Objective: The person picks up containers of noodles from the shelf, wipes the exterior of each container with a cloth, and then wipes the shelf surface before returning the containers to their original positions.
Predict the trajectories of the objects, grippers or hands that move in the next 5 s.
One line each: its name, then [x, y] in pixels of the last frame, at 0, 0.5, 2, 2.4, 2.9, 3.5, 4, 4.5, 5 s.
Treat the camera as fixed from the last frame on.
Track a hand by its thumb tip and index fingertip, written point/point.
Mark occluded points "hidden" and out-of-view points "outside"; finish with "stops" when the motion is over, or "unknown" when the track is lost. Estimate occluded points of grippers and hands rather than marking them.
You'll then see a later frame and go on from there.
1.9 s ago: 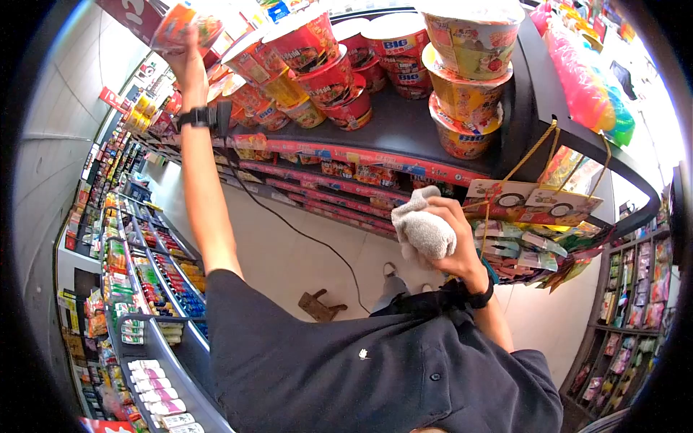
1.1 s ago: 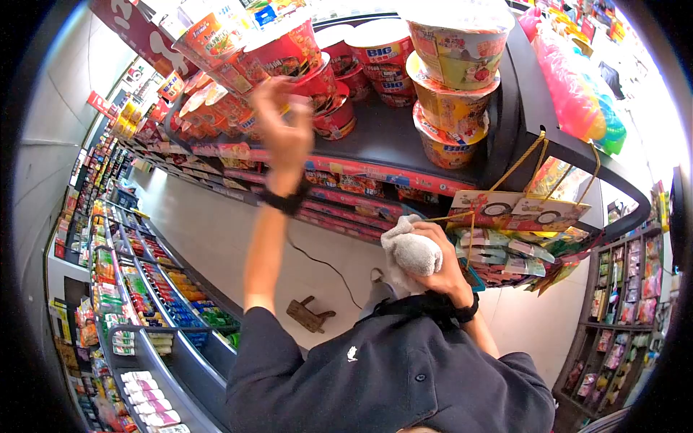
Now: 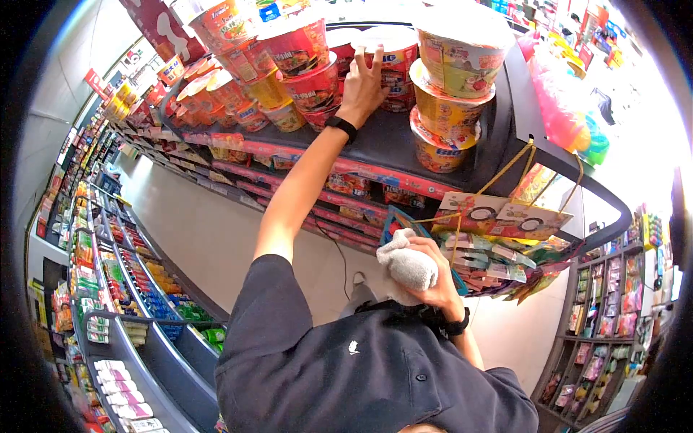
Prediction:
grey cleaning cloth: [408, 265] [404, 270] [244, 203] [278, 204] [293, 215] [260, 222] [253, 223] [289, 220] [263, 198]
red BIG noodle cup: [388, 51] [376, 76] [226, 206] [224, 197] [230, 217] [217, 211] [218, 205] [238, 222] [230, 214]
left hand: [384, 84]/[379, 42] [374, 110]/[363, 70] [230, 237]/[226, 204] [218, 209]/[231, 193] [215, 237]/[239, 215] [216, 228]/[235, 203] [227, 221]/[229, 200] [223, 243]/[243, 225] [217, 218]/[244, 205]
right hand: [402, 281]/[407, 247] [399, 285]/[404, 249] [234, 219]/[246, 175] [271, 207]/[280, 188] [297, 206]/[289, 199] [251, 219]/[259, 200] [245, 227]/[260, 180] [287, 213]/[283, 202] [263, 201]/[264, 183]

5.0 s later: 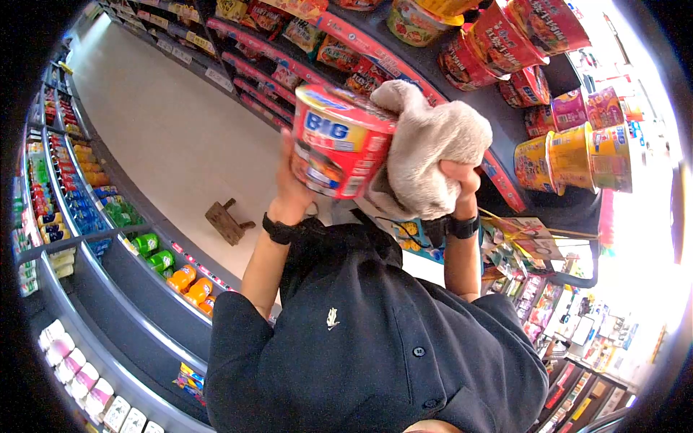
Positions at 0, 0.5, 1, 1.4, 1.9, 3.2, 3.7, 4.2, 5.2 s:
grey cleaning cloth: [428, 149] [407, 175] [397, 126] [344, 181] [401, 103] [425, 160] [440, 182] [444, 179] [490, 241]
red BIG noodle cup: [341, 141] [315, 152] [326, 167] [283, 186] [313, 132] [326, 22] outside outside outside
red BIG noodle cup: [525, 86] [525, 86] [525, 86] [525, 86] [525, 86] [525, 86] [525, 86] [525, 86] [529, 107]
left hand: [280, 126]/[323, 115] [261, 162]/[282, 130] [285, 169]/[304, 113] [246, 159]/[281, 145] [245, 148]/[269, 118] [266, 52]/[316, 28] unknown
right hand: [444, 164]/[426, 123] [406, 189]/[399, 129] [389, 133]/[383, 90] [356, 222]/[330, 153] [403, 99]/[409, 80] [417, 173]/[431, 130] [434, 191]/[448, 161] [439, 188]/[455, 162] [485, 250]/[498, 228]

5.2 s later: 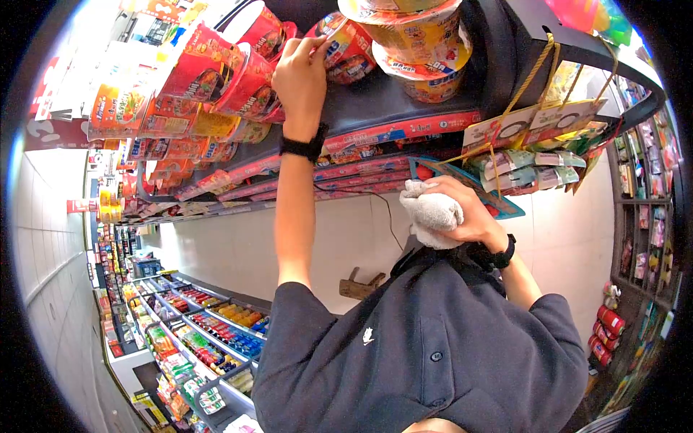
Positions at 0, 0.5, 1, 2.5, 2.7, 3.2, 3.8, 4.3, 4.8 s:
grey cleaning cloth: [431, 212] [433, 176] [434, 159] [392, 232] [386, 234] [351, 266] [359, 261] [386, 229] [374, 281]
red BIG noodle cup: [343, 49] [332, 103] [338, 125] [331, 229] [322, 225] [304, 204] [305, 205] [329, 213] [295, 248]
left hand: [326, 40]/[320, 41] [332, 128]/[277, 116] [357, 148]/[294, 135] [300, 288]/[309, 230] [304, 283]/[305, 229] [313, 255]/[282, 224] [311, 251]/[278, 212] [295, 277]/[303, 231] [289, 307]/[270, 280]
right hand: [436, 223]/[427, 192] [425, 184]/[428, 151] [427, 174]/[435, 130] [379, 225]/[358, 196] [370, 244]/[351, 193] [371, 285]/[336, 272] [368, 280]/[344, 242] [383, 239]/[342, 166] [387, 311]/[341, 251]

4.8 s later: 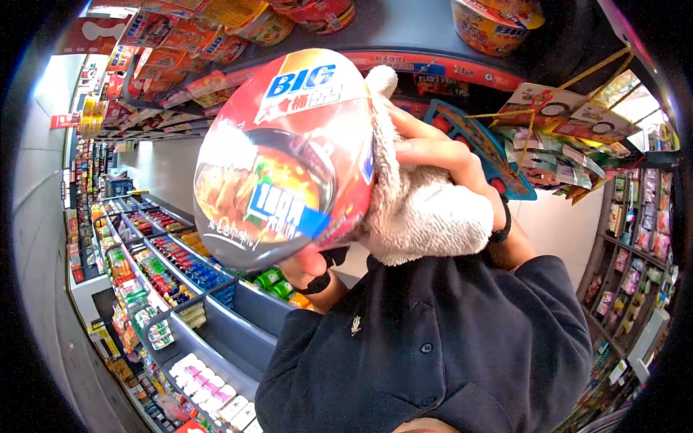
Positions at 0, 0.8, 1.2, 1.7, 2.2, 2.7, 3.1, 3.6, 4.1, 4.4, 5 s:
grey cleaning cloth: [422, 200] [419, 187] [438, 155] [440, 126] [451, 131] [420, 167] [450, 137] [394, 172] [442, 144] [441, 148] [384, 136]
red BIG noodle cup: [288, 160] [304, 150] [334, 140] [336, 150] [366, 116] [328, 131] [336, 144] [420, 115] [340, 135] [359, 132] [313, 115]
left hand: [268, 231]/[249, 193] [275, 223]/[285, 149] [303, 209]/[303, 140] [296, 178]/[318, 125] [320, 146]/[304, 108] [285, 174]/[304, 129] [292, 185]/[309, 140] [329, 180]/[338, 129] [340, 162]/[340, 135] [333, 179]/[300, 139] [291, 151]/[314, 116]
right hand: [422, 250]/[391, 145] [447, 248]/[385, 141] [444, 197]/[412, 99] [456, 118]/[428, 86] [452, 122]/[438, 71] [417, 159]/[400, 121] [467, 115]/[436, 110] [433, 233]/[374, 185] [448, 121]/[428, 114] [443, 122]/[418, 129] [376, 155]/[373, 112]

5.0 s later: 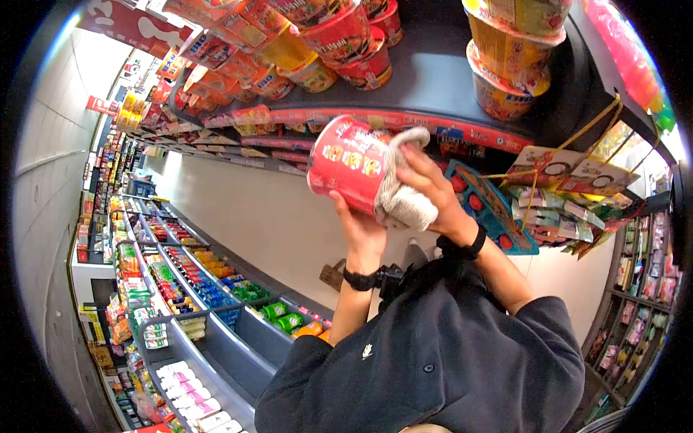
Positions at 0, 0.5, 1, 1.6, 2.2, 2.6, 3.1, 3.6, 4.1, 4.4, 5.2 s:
grey cleaning cloth: [405, 189] [382, 170] [357, 158] [405, 175] [398, 141] [418, 30] [448, 45] [419, 77] [416, 39] [424, 39] [406, 76]
red BIG noodle cup: [349, 165] [333, 157] [236, 122] [144, 60] [182, 33] stops
left hand: [327, 191]/[349, 165] [309, 184]/[330, 158] [212, 163]/[231, 130] [138, 53]/[134, 46] [172, 53]/[170, 47] [321, 107]/[314, 95] [340, 111]/[327, 92] [347, 111]/[332, 93] stops
right hand: [397, 204]/[398, 168] [378, 186]/[377, 155] [364, 174]/[355, 141] [399, 169]/[410, 141] [390, 133]/[413, 105] [397, 4]/outside [420, 30]/[432, 19] [414, 83]/[436, 58] [416, 32]/[441, 21] [413, 30]/[439, 16] [405, 94]/[424, 60]

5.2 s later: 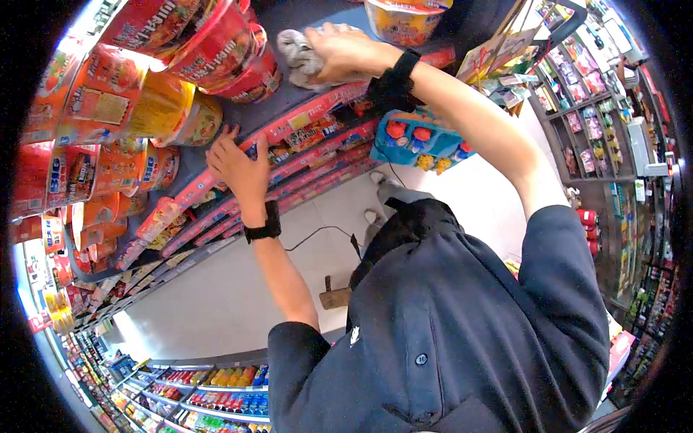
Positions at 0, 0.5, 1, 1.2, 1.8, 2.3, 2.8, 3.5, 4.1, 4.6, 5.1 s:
grey cleaning cloth: [301, 56] [279, 26] [303, 0] [302, 1] [279, 13] [273, 10] [266, 17] [296, 35] [393, 85] [398, 92] [453, 80]
right hand: [313, 74]/[310, 31] [278, 41]/[285, 8] [273, 10]/[287, 3] [271, 7]/[279, 2] [280, 20]/[289, 6] [267, 15]/[282, 20] [266, 22]/[276, 23] [286, 33]/[298, 6] [405, 104]/[369, 63] [414, 106]/[372, 75] [473, 107]/[430, 59]

